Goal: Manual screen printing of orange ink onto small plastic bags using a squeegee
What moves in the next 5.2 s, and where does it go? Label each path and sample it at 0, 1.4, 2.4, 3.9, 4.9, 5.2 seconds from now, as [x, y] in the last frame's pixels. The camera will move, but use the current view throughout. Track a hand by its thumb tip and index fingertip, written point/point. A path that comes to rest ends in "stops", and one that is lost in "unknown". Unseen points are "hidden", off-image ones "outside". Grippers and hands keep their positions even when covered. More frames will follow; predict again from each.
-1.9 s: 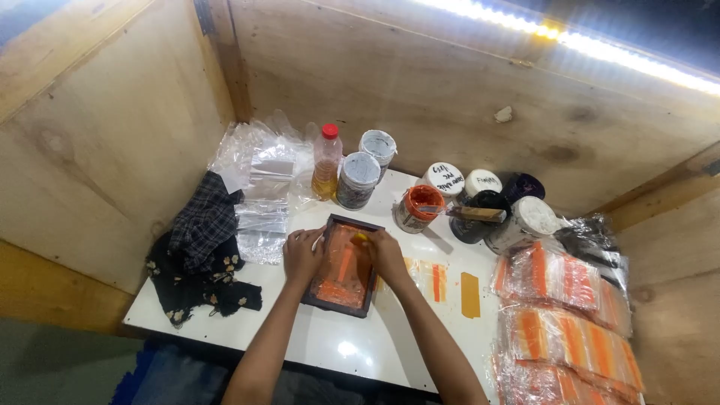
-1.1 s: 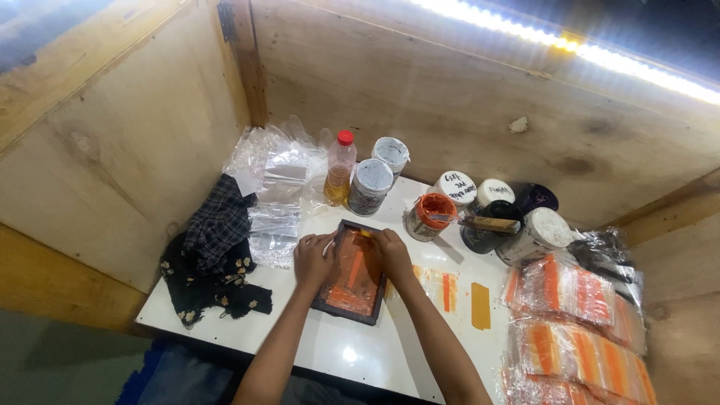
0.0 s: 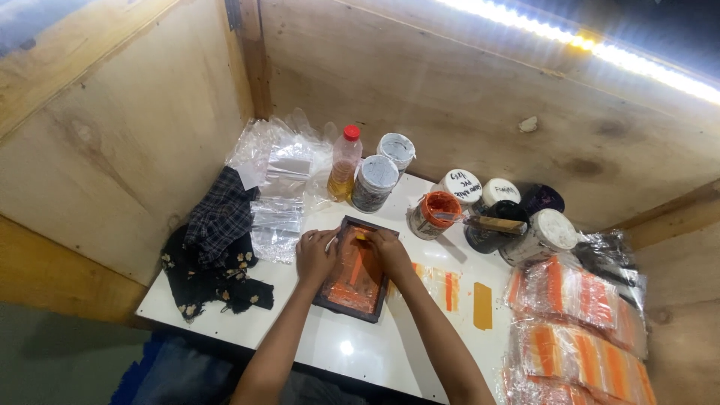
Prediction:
left hand: [335, 242]/[340, 231] [336, 243]/[340, 231] [335, 244]/[340, 231] [341, 245]/[337, 234] [336, 255]/[329, 246] [331, 255]/[324, 246]
right hand: [368, 239]/[367, 236] [371, 233]/[368, 229] [376, 230]/[374, 226] [426, 256]/[416, 240] [464, 300]/[457, 282] [466, 302]/[461, 279]

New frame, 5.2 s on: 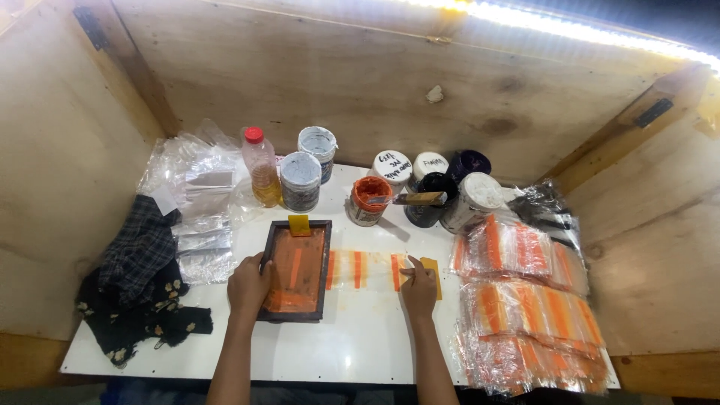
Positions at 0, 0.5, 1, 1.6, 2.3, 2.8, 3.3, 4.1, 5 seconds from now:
dark wooden screen printing frame: [294, 271] [282, 269] [224, 275] stops
small yellow squeegee: [299, 225] [283, 221] [224, 223] [229, 235] stops
orange-striped plastic bag: [356, 270] [356, 270] [356, 270] [356, 270] [348, 274] [366, 272] [454, 265] [552, 312] [534, 312]
left hand: [268, 264]/[261, 257] [254, 264]/[247, 256] [192, 270]/[183, 261] [211, 268]/[200, 258] [273, 272]/[279, 268] [296, 260]/[299, 261] [379, 260]/[379, 255] [480, 306]/[487, 287] [458, 311]/[468, 302]
right hand: [415, 280]/[407, 259] [416, 278]/[406, 260] [417, 279]/[406, 262] [414, 274]/[408, 261] [404, 270]/[403, 269] [422, 270]/[422, 265] [512, 280]/[524, 269] [609, 317]/[622, 307] [610, 325]/[606, 311]

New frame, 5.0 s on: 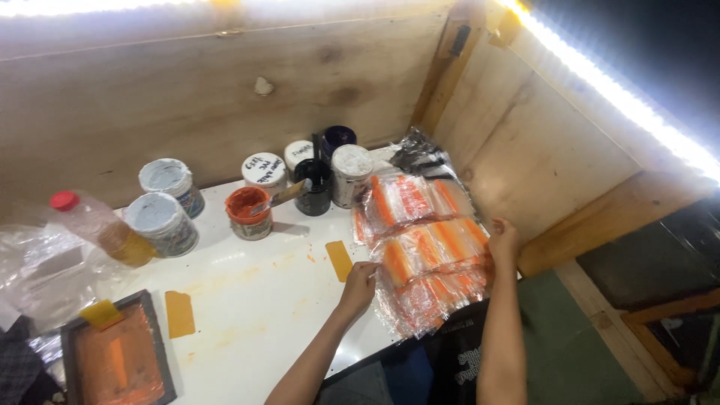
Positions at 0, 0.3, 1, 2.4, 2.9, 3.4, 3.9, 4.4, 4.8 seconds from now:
dark wooden screen printing frame: [116, 358] [116, 358] [121, 370] [338, 269] stops
small yellow squeegee: [102, 314] [102, 314] [104, 318] [328, 230] stops
clear plastic bag: hidden hidden hidden [106, 355] [106, 355] [182, 314] [234, 298] [219, 314] [234, 307]
clear plastic bag: hidden hidden hidden hidden hidden [175, 315] [225, 298] outside outside
left hand: [373, 277]/[380, 265] [329, 283]/[337, 271] outside [326, 291]/[314, 284] [176, 336]/[150, 330] [228, 327]/[227, 325] [278, 316]/[258, 319] outside outside
right hand: [498, 230]/[493, 219] [454, 223]/[445, 214] [333, 255]/[328, 249] [364, 250]/[357, 239] [270, 292]/[258, 284] [253, 321]/[250, 295] [267, 300]/[270, 272] [285, 288]/[292, 261] [286, 289]/[290, 264]

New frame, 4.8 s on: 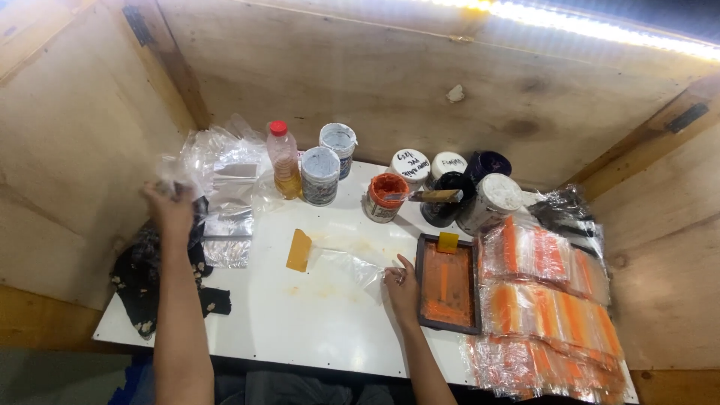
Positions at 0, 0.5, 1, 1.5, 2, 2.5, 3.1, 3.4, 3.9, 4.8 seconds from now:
clear plastic bag: [343, 267] [352, 251] [337, 260] [335, 266] stops
left hand: [191, 182]/[155, 178] [333, 248]/[317, 219] [289, 245]/[287, 237] [272, 265]/[269, 262] [267, 264]/[262, 259] [329, 268]/[315, 247] [326, 267]/[306, 246] [326, 267]/[306, 246] [388, 283]/[381, 260] [413, 297]/[405, 270]
right hand: [388, 274]/[400, 255] [385, 275]/[397, 253] [391, 276]/[408, 251] [397, 268]/[408, 241] [398, 269]/[406, 240] [339, 279]/[347, 254] [371, 273]/[381, 248] [385, 268]/[395, 245] [468, 275]/[488, 261] [460, 281]/[488, 266]

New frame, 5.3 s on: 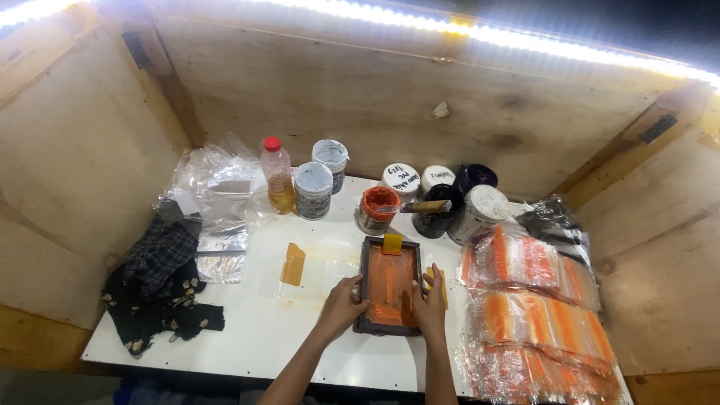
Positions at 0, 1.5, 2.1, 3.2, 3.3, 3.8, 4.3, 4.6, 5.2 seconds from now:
dark wooden screen printing frame: [390, 286] [395, 292] [393, 290] [374, 287] stops
small yellow squeegee: [393, 243] [396, 250] [393, 247] [377, 245] [377, 246] [376, 246] [376, 247] [373, 260] [373, 314]
left hand: [369, 301]/[362, 274] [379, 310]/[369, 280] [374, 311]/[367, 282] [352, 307]/[344, 280] [352, 308]/[346, 281] [350, 300]/[347, 280] [349, 304]/[351, 277] [348, 310]/[351, 278] [349, 311]/[353, 275]
right hand: [416, 282]/[434, 264] [429, 284]/[439, 276] [429, 284]/[434, 273] [410, 283]/[414, 270] [409, 283]/[414, 271] [422, 251]/[433, 237] [379, 250]/[377, 234] [377, 268]/[377, 262] [382, 327]/[378, 313]

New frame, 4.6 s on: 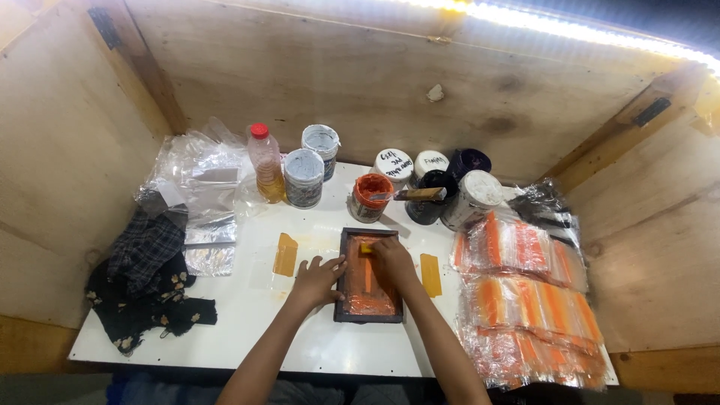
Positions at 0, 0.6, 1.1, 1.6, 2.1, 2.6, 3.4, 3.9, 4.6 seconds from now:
small yellow squeegee: [367, 247] [368, 301] [370, 302] [366, 258] [371, 245] [366, 285] [369, 241] [367, 260] [367, 301]
right hand: [370, 256]/[371, 249] [377, 314]/[373, 301] [380, 304]/[375, 298] [378, 258]/[371, 254] [379, 246]/[380, 243] [374, 294]/[372, 289] [376, 244]/[372, 239] [376, 272]/[369, 260] [380, 306]/[370, 297]

